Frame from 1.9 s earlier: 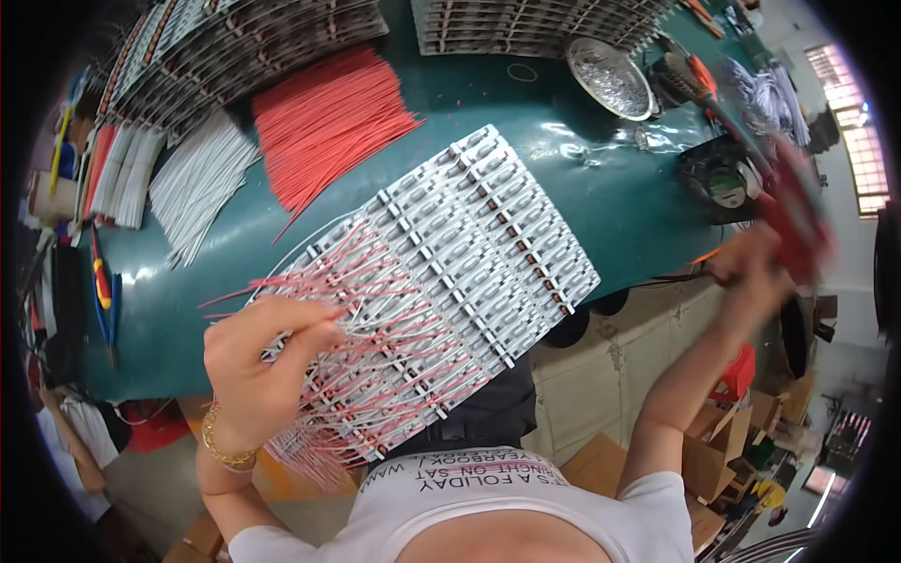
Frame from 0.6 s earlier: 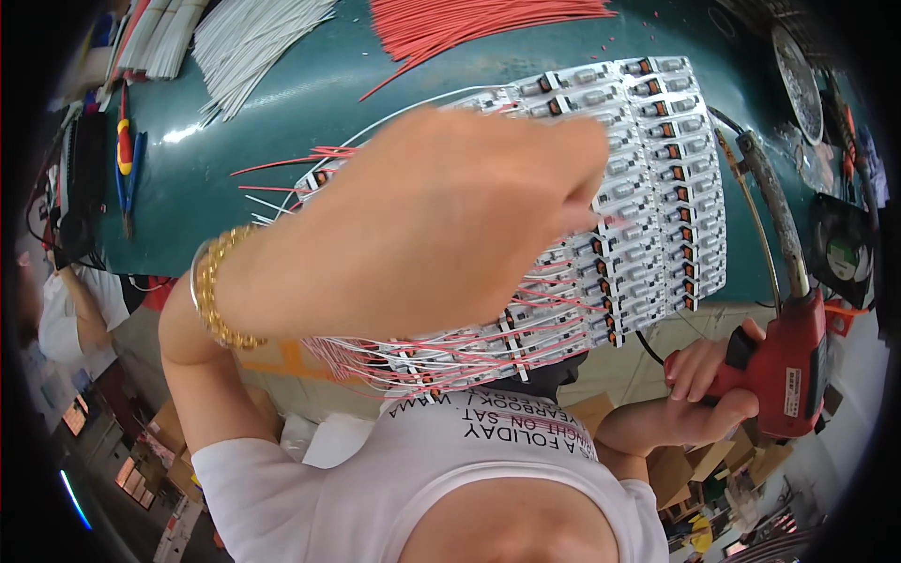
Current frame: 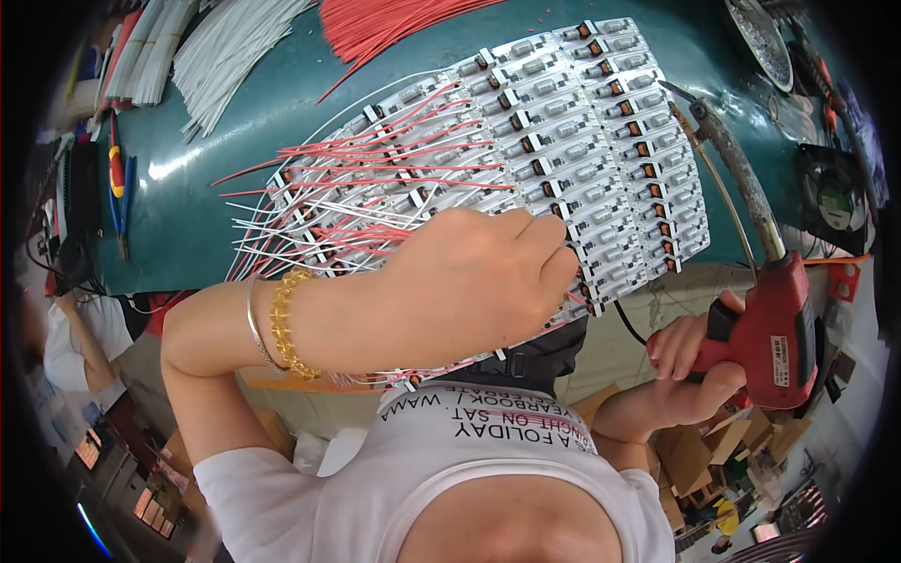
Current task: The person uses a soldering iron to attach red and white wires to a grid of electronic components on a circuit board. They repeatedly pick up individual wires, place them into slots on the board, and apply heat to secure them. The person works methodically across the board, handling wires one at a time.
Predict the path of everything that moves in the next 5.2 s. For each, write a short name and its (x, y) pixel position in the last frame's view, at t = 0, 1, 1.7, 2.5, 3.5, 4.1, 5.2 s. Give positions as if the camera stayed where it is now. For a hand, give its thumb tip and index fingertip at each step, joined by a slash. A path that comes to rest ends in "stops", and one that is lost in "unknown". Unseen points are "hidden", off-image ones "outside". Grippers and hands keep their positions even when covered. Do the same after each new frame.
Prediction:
red soldering gun: (777, 298) (749, 245) (750, 235) (737, 252) (747, 265) (733, 272) (722, 295)
small bunch of red wires: (572, 294) (516, 45) (524, 50) (543, 99) (536, 79) (551, 94) (562, 92)
left hand: (529, 285)/(532, 272) (536, 53)/(517, 51) (539, 55)/(522, 51) (540, 78)/(532, 72) (547, 86)/(537, 74) (540, 96)/(536, 85) (542, 91)/(537, 82)
right hand: (743, 384)/(724, 277) (728, 336)/(707, 255) (716, 324)/(704, 260) (714, 341)/(693, 265) (718, 347)/(703, 270) (711, 357)/(690, 275) (693, 359)/(676, 302)

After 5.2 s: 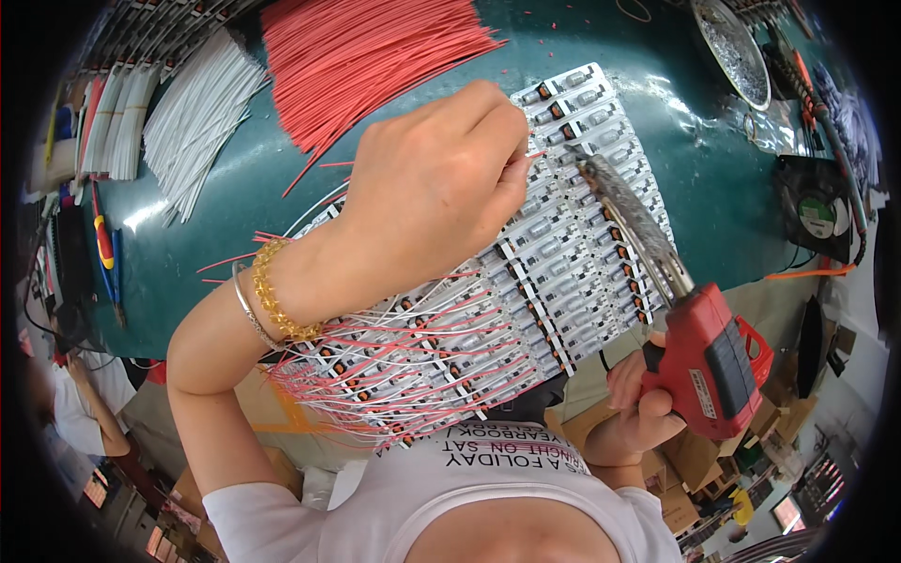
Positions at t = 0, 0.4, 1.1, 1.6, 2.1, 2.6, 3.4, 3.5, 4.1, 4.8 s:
red soldering gun: (700, 324) (700, 322) (713, 328) (705, 345) (692, 335) (709, 341) (691, 353) (700, 355) (713, 370) (695, 373)
small bunch of red wires: (524, 159) (511, 141) (468, 162) hidden hidden hidden hidden hidden hidden hidden
small bunch of red wires: hidden hidden (399, 39) (503, 176) (506, 183) (522, 170) (521, 206) (519, 205) (539, 221) (550, 219)
left hand: (504, 157)/(496, 153) (499, 145)/(488, 135) (423, 33)/(406, 42) (496, 184)/(483, 180) (504, 188)/(492, 187) (508, 183)/(500, 182) (514, 215)/(497, 223) (511, 214)/(495, 222) (525, 235)/(514, 241) (533, 228)/(517, 240)
right hand: (671, 391)/(656, 332) (663, 408)/(659, 316) (680, 402)/(670, 320) (680, 424)/(662, 335) (673, 400)/(652, 343) (676, 417)/(665, 333) (660, 430)/(655, 351) (660, 431)/(657, 347) (674, 441)/(670, 353) (653, 441)/(657, 364)

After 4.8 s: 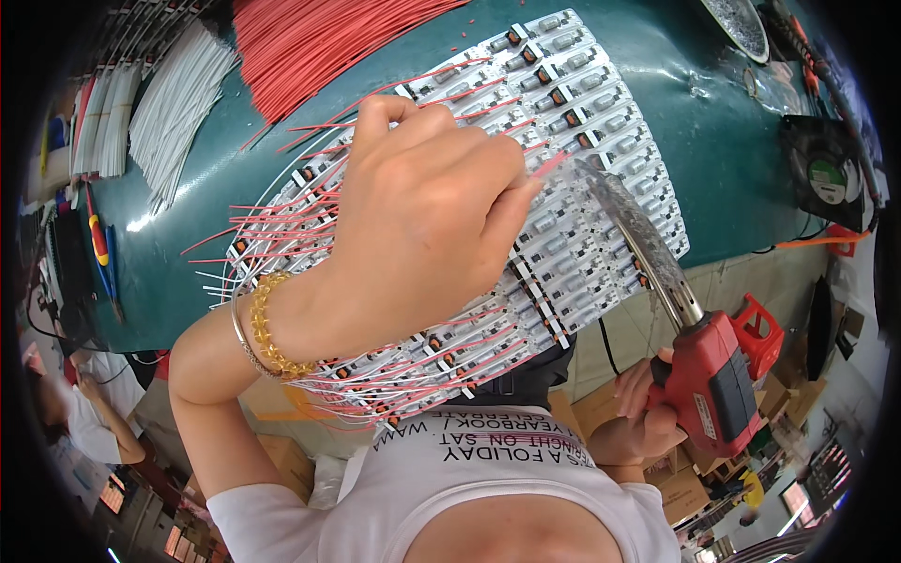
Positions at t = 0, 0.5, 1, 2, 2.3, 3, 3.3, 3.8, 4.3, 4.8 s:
red soldering gun: (707, 349) (723, 358) (691, 362) (698, 351) (708, 354) (699, 370) (692, 371) (711, 380) (689, 380) (705, 377)
small bunch of red wires: (532, 173) (533, 190) (531, 199) (525, 188) (526, 176) (551, 195) (552, 195) (559, 206) (562, 218) (563, 219)
left hand: (514, 185)/(495, 198) (514, 207)/(509, 212) (517, 210)/(500, 223) (522, 201)/(503, 218) (521, 193)/(517, 189) (542, 214)/(535, 229) (541, 212)/(534, 231) (543, 225)/(546, 232) (548, 239)/(544, 244) (548, 238)/(541, 240)
right hand: (662, 425)/(665, 339) (675, 435)/(676, 337) (649, 420)/(656, 359) (661, 428)/(658, 335) (671, 433)/(665, 334) (663, 444)/(655, 361) (646, 445)/(650, 365) (676, 456)/(671, 360) (657, 444)/(652, 370) (663, 445)/(664, 356)

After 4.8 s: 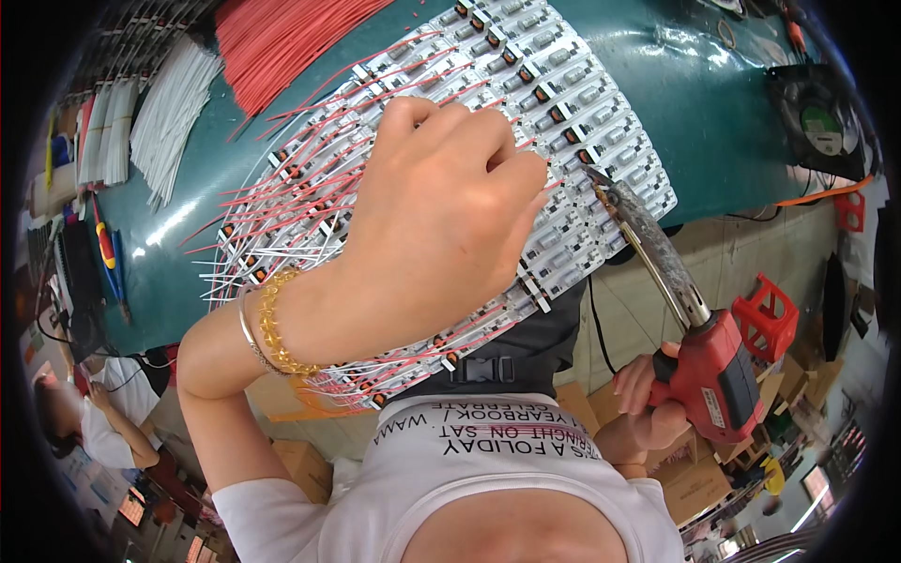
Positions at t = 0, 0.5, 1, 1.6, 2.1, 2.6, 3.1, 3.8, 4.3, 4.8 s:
red soldering gun: (712, 348) (721, 330) (722, 341) (693, 357) (695, 361) (698, 362) (700, 373) (717, 378) (700, 381) (703, 386)
small bunch of red wires: (548, 189) (453, 176) hidden hidden hidden hidden hidden hidden hidden hidden
small bunch of red wires: hidden (350, 1) (488, 161) (524, 224) (526, 223) (528, 221) (540, 239) (536, 215) (553, 253) (552, 253)
left hand: (524, 199)/(513, 198) (347, 3)/(329, 4) (457, 182)/(444, 178) (506, 235)/(497, 250) (509, 236)/(498, 248) (510, 235)/(498, 245) (519, 246)/(513, 256) (516, 231)/(506, 242) (533, 261)/(522, 277) (533, 260)/(522, 277)
right hand: (670, 423)/(667, 328) (685, 410)/(676, 319) (689, 416)/(678, 324) (669, 432)/(651, 353) (664, 434)/(660, 343) (666, 435)/(664, 340) (667, 439)/(660, 369) (679, 443)/(679, 355) (669, 451)/(665, 368) (670, 447)/(668, 376)

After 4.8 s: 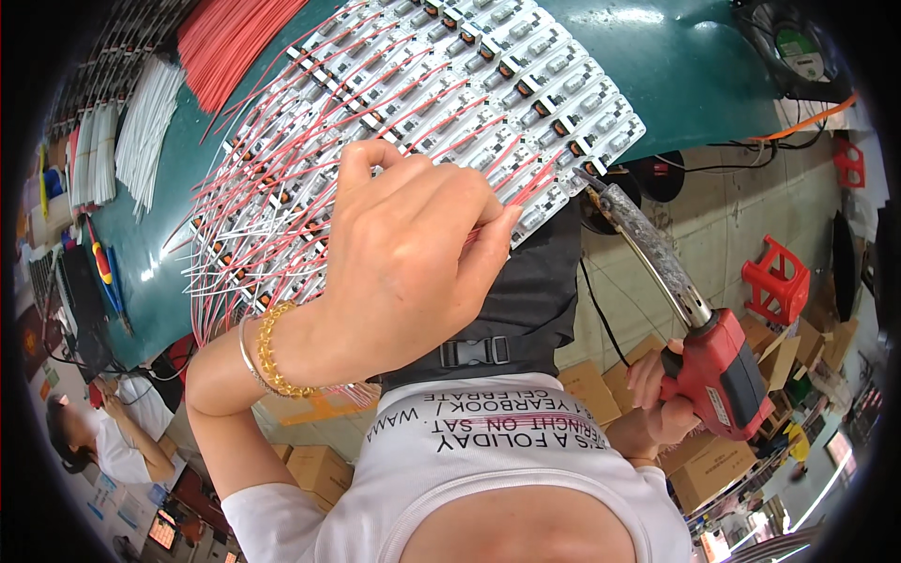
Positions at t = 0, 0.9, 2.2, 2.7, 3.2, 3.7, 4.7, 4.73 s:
red soldering gun: (715, 345) (706, 347) (701, 364) (743, 334) (756, 278) (795, 235) (771, 222) (771, 223)
small bunch of red wires: (511, 203) hidden (524, 224) (519, 212) hidden hidden hidden hidden
small bunch of white wires: hidden hidden hidden hidden hidden (166, 115) (118, 109) (119, 112)
right hand: (684, 416)/(675, 337) (670, 418)/(668, 323) (666, 404)/(657, 359) (702, 409)/(697, 302) (723, 349)/(711, 253) (747, 312)/(751, 196) (732, 304)/(729, 193) (733, 303)/(728, 193)

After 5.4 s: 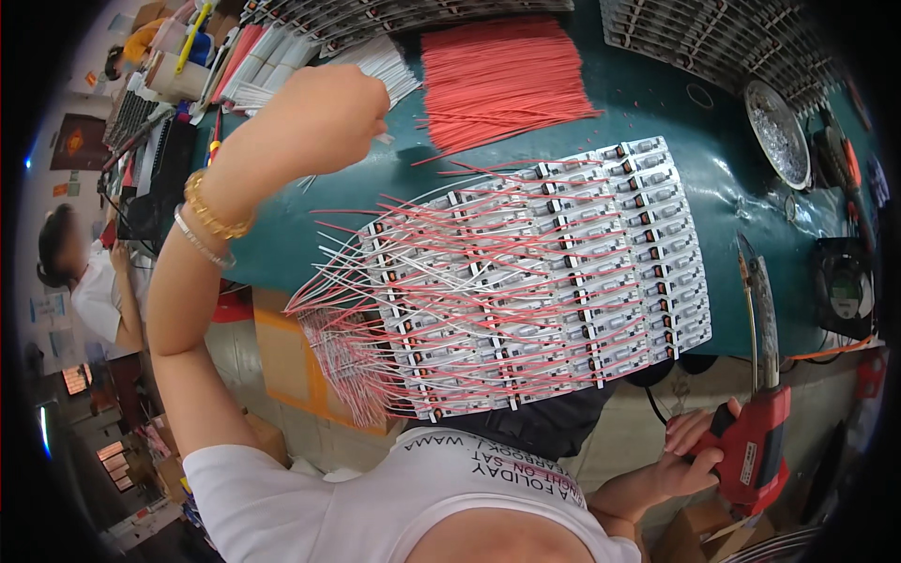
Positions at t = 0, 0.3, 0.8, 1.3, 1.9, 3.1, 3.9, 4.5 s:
red soldering gun: (762, 419) (758, 400) (739, 286) (737, 285) (751, 310) (740, 324) (738, 340) (730, 337)
small bunch of white wires: (381, 135) (479, 171) (572, 178) (574, 179) (556, 168) (596, 194) (602, 202) (604, 202)
left hand: (375, 124)/(357, 124) (491, 145)/(473, 150) (579, 159)/(563, 156) (578, 161)/(563, 161) (579, 161)/(572, 152) (585, 178)/(577, 170) (590, 187)/(586, 182) (591, 187)/(585, 182)
right hand: (717, 463)/(737, 394) (705, 457)/(738, 375) (722, 366)/(714, 311) (713, 362)/(707, 318) (719, 388)/(719, 325) (710, 399)/(709, 339) (701, 409)/(701, 353) (698, 410)/(695, 348)

